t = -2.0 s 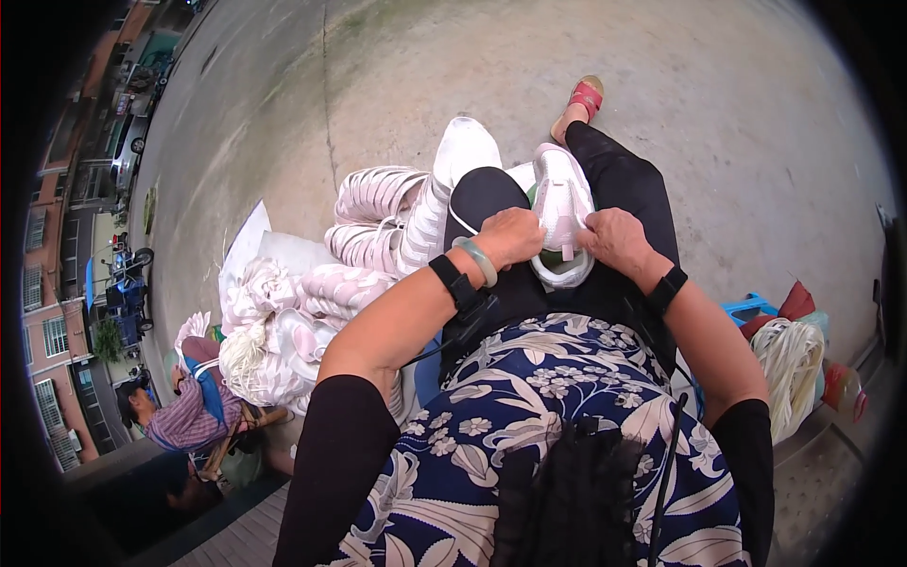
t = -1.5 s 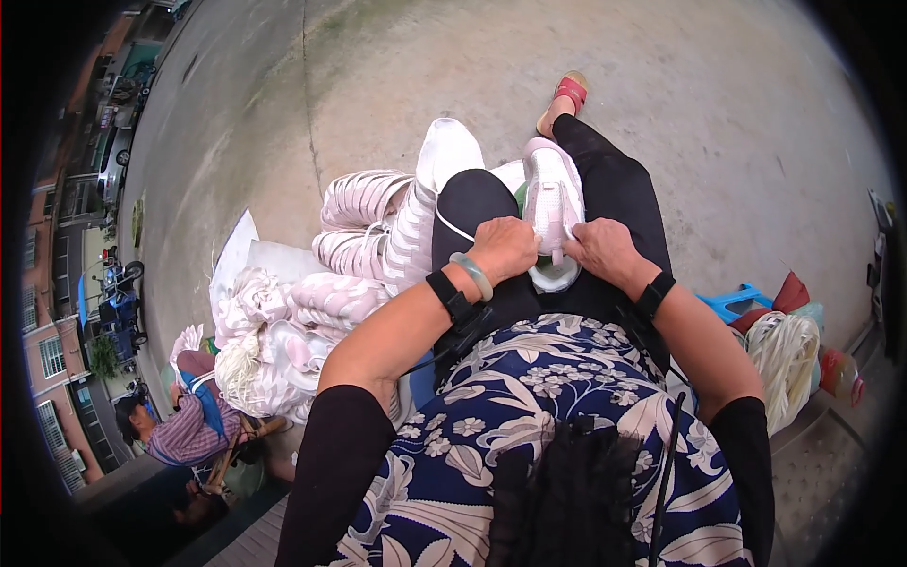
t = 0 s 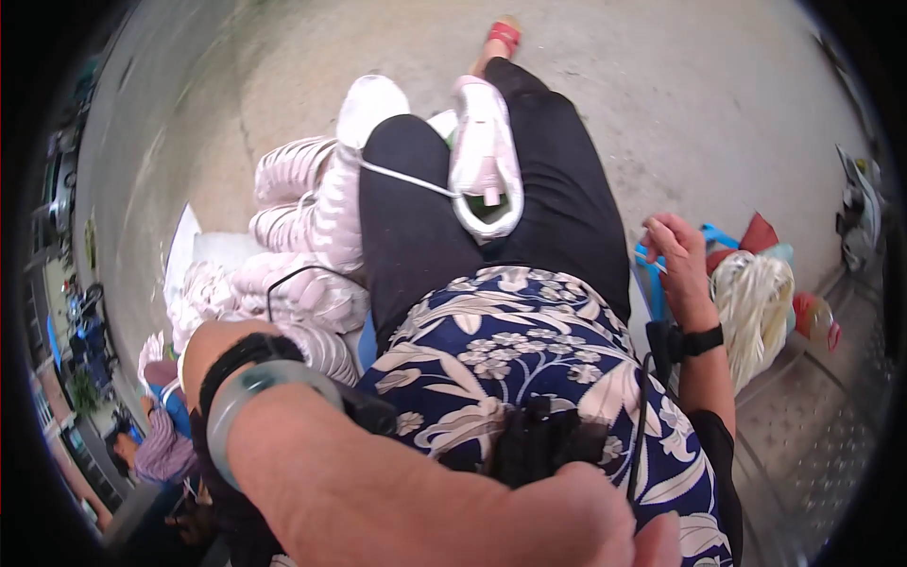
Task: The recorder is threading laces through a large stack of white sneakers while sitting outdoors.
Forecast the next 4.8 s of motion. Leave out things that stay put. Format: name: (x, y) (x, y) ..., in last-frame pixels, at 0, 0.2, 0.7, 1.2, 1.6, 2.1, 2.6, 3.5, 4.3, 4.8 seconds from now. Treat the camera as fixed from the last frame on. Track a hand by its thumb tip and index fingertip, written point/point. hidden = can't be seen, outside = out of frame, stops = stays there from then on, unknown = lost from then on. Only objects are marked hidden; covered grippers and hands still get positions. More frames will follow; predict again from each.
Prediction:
flat white shoelace: hidden hidden hidden hidden hidden (714, 212) (609, 231) (565, 230) (575, 236) (582, 239)
blue plastic stool: (680, 252) (680, 252) (680, 252) (680, 252) (680, 252) (680, 252) (680, 252) (681, 194) (637, 136) (619, 128)
bundle of cream-white shoelaces: (751, 309) (751, 309) (751, 309) (751, 309) (751, 309) (751, 309) (751, 309) (755, 255) (735, 183) (722, 150)
green fabric bundle: (778, 255) (778, 255) (778, 255) (778, 255) (778, 255) (778, 255) (778, 255) (773, 195) (702, 96) (659, 55)
dark red fabric bundle: (755, 237) (755, 237) (755, 237) (755, 237) (755, 237) (755, 237) (755, 237) (730, 163) (653, 92) (613, 76)
left hand: outside/(639, 555) outside/(650, 558) (658, 530)/(714, 508) (501, 178)/(519, 158) (431, 170)/(440, 161) (545, 149)/(533, 52) (519, 200)/(523, 185) (483, 215)/(484, 204) (492, 245)/(493, 226) (494, 258)/(500, 241)
right hand: (654, 222)/(646, 227) (646, 244)/(639, 250) (719, 292)/(716, 293) (756, 281)/(759, 284) (768, 280)/(767, 283) (580, 123)/(580, 111) (657, 184)/(656, 183) (668, 211)/(669, 211) (628, 191)/(629, 183) (612, 174)/(613, 166)

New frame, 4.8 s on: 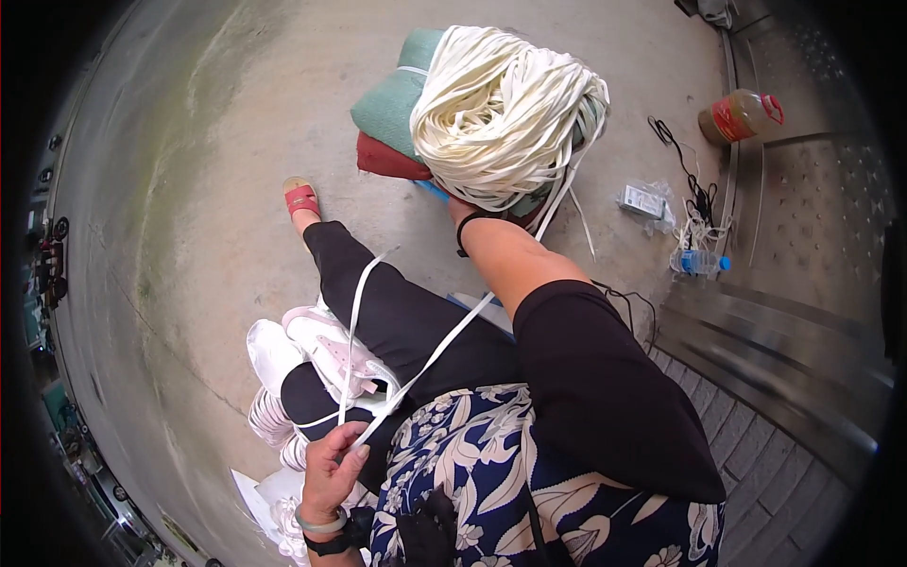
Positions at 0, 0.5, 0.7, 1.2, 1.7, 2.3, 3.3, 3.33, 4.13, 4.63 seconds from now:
flat white shoelace: (422, 370) (442, 286) (490, 304) (408, 345) (362, 390) (354, 363) (331, 354) (328, 350) (324, 333) (325, 333)
blue plastic stool: (431, 189) (465, 202) stops
left hand: (367, 447)/(366, 430) (312, 413)/(309, 406) (301, 421)/(293, 410) (306, 464)/(315, 461) (355, 409)/(358, 408) (345, 405)/(349, 403) (331, 360)/(328, 360) (329, 358)/(325, 358) (322, 340)/(311, 337) (323, 339)/(313, 339)
right hand: (460, 228)/(457, 219) (309, 364)/(309, 348) (357, 422)/(349, 392) (581, 169)/(577, 188) (374, 380)/(359, 364) (367, 312)/(378, 307) (333, 347)/(332, 344) (331, 342)/(331, 338) (333, 321)/(335, 323) (333, 322)/(336, 321)

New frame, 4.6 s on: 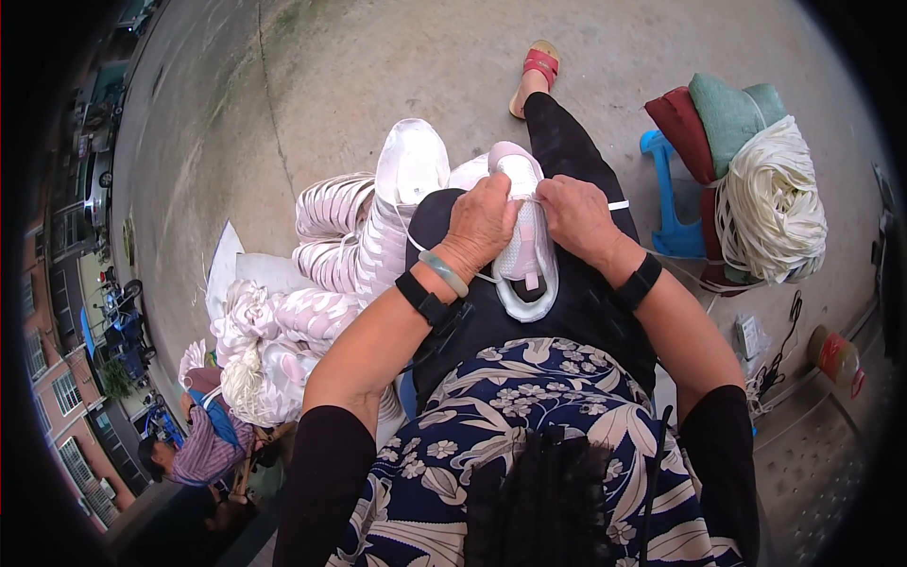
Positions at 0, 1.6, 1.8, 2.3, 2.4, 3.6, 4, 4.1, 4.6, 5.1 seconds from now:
flat white shoelace: (524, 200) (511, 210) (510, 204) (515, 200) (515, 199) (502, 203) (513, 198) (513, 199) (513, 228) (518, 275)
left hand: (515, 201)/(504, 192) (501, 219)/(495, 210) (499, 215)/(493, 203) (510, 212)/(502, 197) (508, 211)/(502, 198) (428, 231)/(424, 202) (411, 193)/(411, 191) (365, 190)/(367, 186) (268, 200)/(268, 194) (189, 223)/(186, 213)
right hand: (547, 200)/(547, 200) (520, 203)/(521, 204) (522, 201)/(525, 202) (529, 199)/(528, 199) (527, 198)/(526, 198) (560, 203)/(564, 203) (586, 214)/(592, 213) (613, 224)/(619, 223) (793, 314)/(795, 312) (871, 355)/(876, 343)

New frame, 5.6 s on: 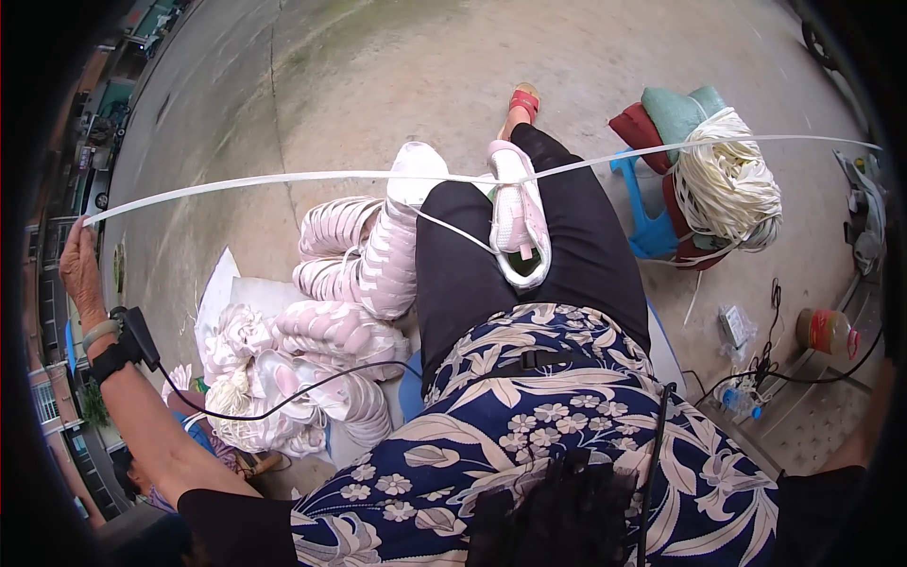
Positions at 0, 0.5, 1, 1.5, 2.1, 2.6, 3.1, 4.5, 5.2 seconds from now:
left hand: (85, 227)/(84, 215) (83, 217)/(87, 222) (466, 220)/(462, 234) (501, 198)/(493, 206) (488, 191)/(490, 195) (486, 185)/(482, 191) (490, 190)/(485, 196) (516, 208)/(501, 178) (505, 209)/(491, 198)

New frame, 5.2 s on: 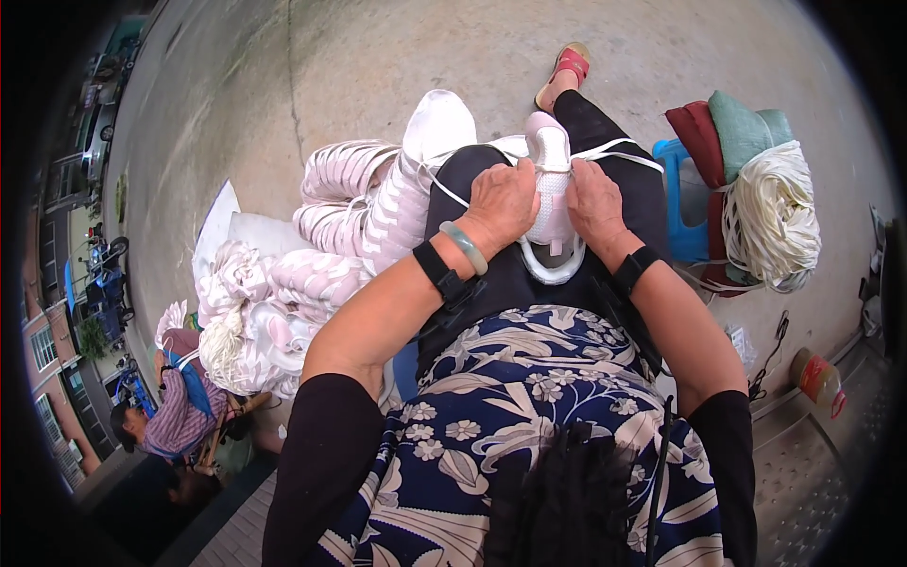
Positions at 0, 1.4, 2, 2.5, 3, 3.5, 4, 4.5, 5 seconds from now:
flat white shoelace: (556, 169) (548, 160) (550, 157) (531, 151) (530, 163) (531, 152) (579, 210) (595, 244) (598, 212)
left hand: (537, 194)/(524, 178) (533, 183)/(524, 177) (531, 182)/(522, 176) (528, 191)/(520, 183) (524, 175)/(529, 168) (527, 178)/(535, 180) (528, 176)/(522, 161) (543, 164)/(547, 151) (546, 166)/(548, 158)
right hand: (574, 179)/(575, 174) (574, 189)/(554, 170) (566, 191)/(550, 168) (547, 185)/(548, 163) (547, 176)/(545, 152) (540, 180)/(541, 181) (658, 328)/(675, 328) (690, 340)/(703, 337) (699, 337)/(702, 348)

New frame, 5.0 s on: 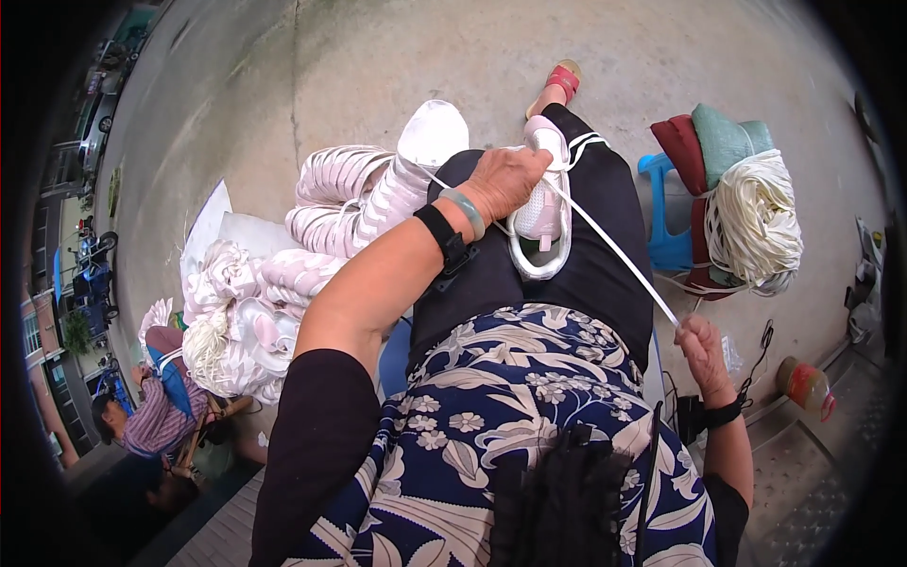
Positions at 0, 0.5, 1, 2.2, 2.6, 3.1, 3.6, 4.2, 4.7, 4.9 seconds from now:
flat white shoelace: (584, 215) (568, 202) (539, 211) (561, 222) (562, 226) (498, 191) (471, 192) (474, 196) (491, 204) (496, 201)
left hand: (535, 170)/(538, 162) (509, 153)/(512, 144) (509, 157)/(510, 153) (544, 185)/(545, 175) (551, 183)/(552, 175) (315, 280)/(312, 282) (223, 283)/(232, 290) (190, 312)/(204, 318) (248, 322)/(256, 331) (250, 320)/(256, 327)
right hand: (684, 333)/(688, 344) (619, 238)/(625, 228) (568, 291)/(583, 290) (553, 193)/(564, 185) (560, 196)/(562, 189) (566, 175)/(569, 166) (563, 167)/(558, 163) (564, 150)/(565, 166) (559, 158)/(558, 159) (566, 151)/(563, 146)

